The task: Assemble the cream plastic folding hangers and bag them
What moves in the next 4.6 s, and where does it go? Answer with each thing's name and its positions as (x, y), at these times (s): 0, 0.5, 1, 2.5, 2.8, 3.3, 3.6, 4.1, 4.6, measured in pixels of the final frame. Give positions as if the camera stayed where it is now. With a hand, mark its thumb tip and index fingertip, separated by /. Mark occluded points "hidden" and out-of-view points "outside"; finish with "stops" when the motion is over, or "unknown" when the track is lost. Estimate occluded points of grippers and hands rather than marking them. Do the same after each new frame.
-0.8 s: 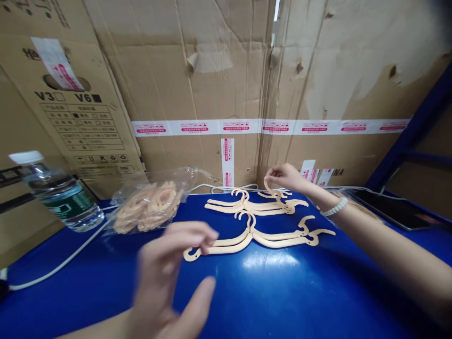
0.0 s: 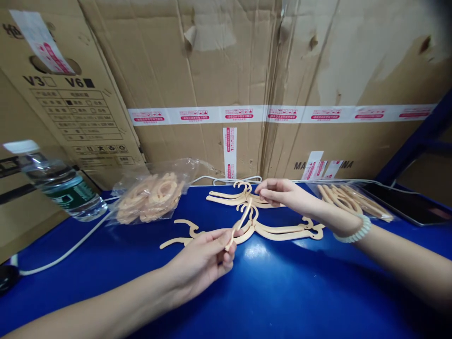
cream plastic folding hanger: (246, 199) (250, 194) (267, 217) (268, 247) (264, 237) (270, 206) (255, 233) (256, 234) (257, 227)
cream hanger end piece: (240, 224) (193, 230) (186, 231) (181, 242) (176, 242) (175, 230) (180, 263) (181, 245) (187, 236)
left hand: (240, 234)/(241, 235) (214, 244)/(211, 241) (201, 235)/(195, 240) (204, 248)/(189, 253) (202, 244)/(188, 251) (221, 274)/(226, 283) (228, 330)/(253, 303) (220, 310)/(236, 273) (217, 300)/(237, 261)
right hand: (259, 194)/(257, 196) (267, 201)/(270, 203) (285, 230)/(278, 227) (292, 256)/(283, 247) (289, 255)/(280, 247) (285, 235)/(282, 229) (283, 246)/(282, 252) (286, 241)/(277, 236) (287, 233)/(277, 226)

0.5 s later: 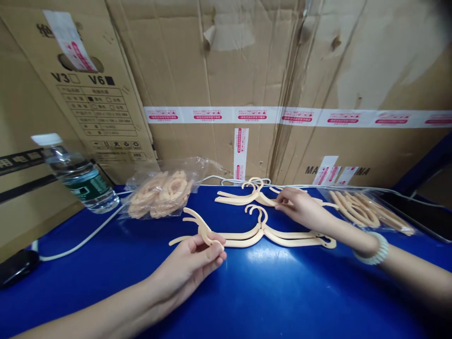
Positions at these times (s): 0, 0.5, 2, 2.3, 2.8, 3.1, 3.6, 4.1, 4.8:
cream plastic folding hanger: (259, 196) (278, 221) (280, 252) (276, 241) (282, 210) (265, 236) (265, 237) (267, 230) (267, 227)
cream hanger end piece: (203, 229) (196, 230) (190, 240) (186, 240) (188, 229) (190, 262) (189, 244) (195, 235) (197, 232)
left hand: (226, 245)/(221, 241) (212, 235)/(205, 239) (216, 248)/(199, 252) (214, 244)/(199, 250) (232, 276)/(236, 286) (237, 333)/(263, 309) (228, 312)/(245, 276) (225, 302)/(246, 264) (228, 295)/(249, 260)
right hand: (277, 205)/(280, 207) (297, 235)/(290, 232) (305, 263)/(296, 253) (301, 262)/(293, 253) (298, 241)/(295, 235) (295, 251)/(293, 258) (297, 247)/(287, 241) (297, 239)/(288, 231) (297, 235)/(288, 228)

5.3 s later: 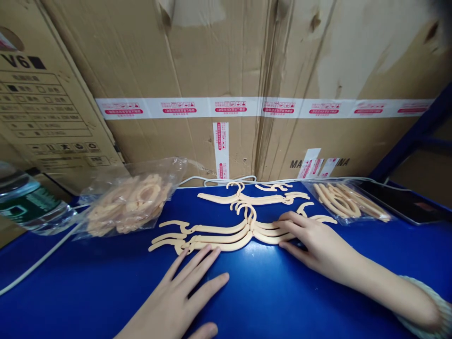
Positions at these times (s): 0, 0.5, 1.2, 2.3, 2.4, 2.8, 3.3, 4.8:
cream plastic folding hanger: (238, 197) (238, 197) (238, 197) (238, 197) (238, 197) (238, 197) (239, 198) (270, 235)
cream hanger end piece: (174, 244) (171, 250) (171, 251) (167, 255) stops
cream hanger end piece: (267, 188) (267, 188) (267, 188) (264, 188) (258, 201) (215, 266) (187, 249) (167, 239)
left hand: (210, 317)/(230, 275) (204, 306)/(219, 277) (213, 312)/(223, 293) outside/(262, 332) (241, 313)/(250, 282) (234, 280)/(228, 279) (210, 262)/(211, 257) (188, 245)/(186, 256)
right hand: (284, 239)/(274, 231) (285, 242)/(275, 236) (291, 239)/(293, 248) (277, 199)/(277, 203) (270, 219)/(269, 227) (237, 266)/(241, 280) (267, 203)/(263, 204) (300, 239)/(292, 236)

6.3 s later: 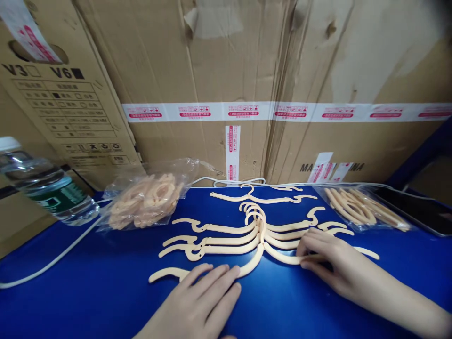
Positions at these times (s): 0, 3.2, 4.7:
cream hanger end piece: (177, 274) (182, 262) (182, 262)
cream hanger end piece: (287, 188) (285, 187) (225, 255)
left hand: (233, 334)/(252, 288) outside (251, 272)/(236, 275)
right hand: (304, 257)/(303, 264) (294, 186)/(300, 186) (269, 201)/(268, 200)

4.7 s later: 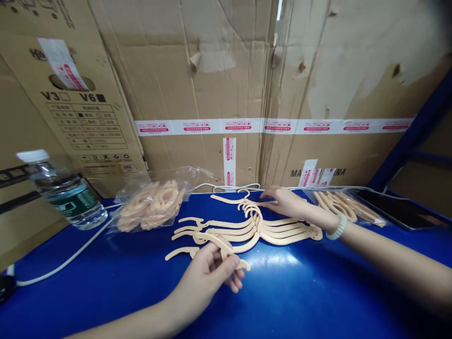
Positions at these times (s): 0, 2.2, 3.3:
cream plastic folding hanger: (246, 200) (281, 255) (260, 238)
cream hanger end piece: (225, 249) (184, 247) (176, 280)
left hand: (245, 254)/(234, 263) (207, 252)/(201, 257) outside/(250, 313)
right hand: (263, 204)/(262, 203) (303, 254)/(292, 250) (285, 253)/(288, 258)

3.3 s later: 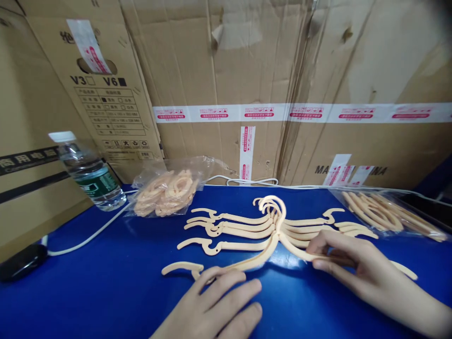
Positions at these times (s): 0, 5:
cream plastic folding hanger: (278, 235) (269, 213)
cream hanger end piece: (187, 268) (203, 216)
right hand: (311, 256)/(314, 262) (301, 172)/(292, 174)

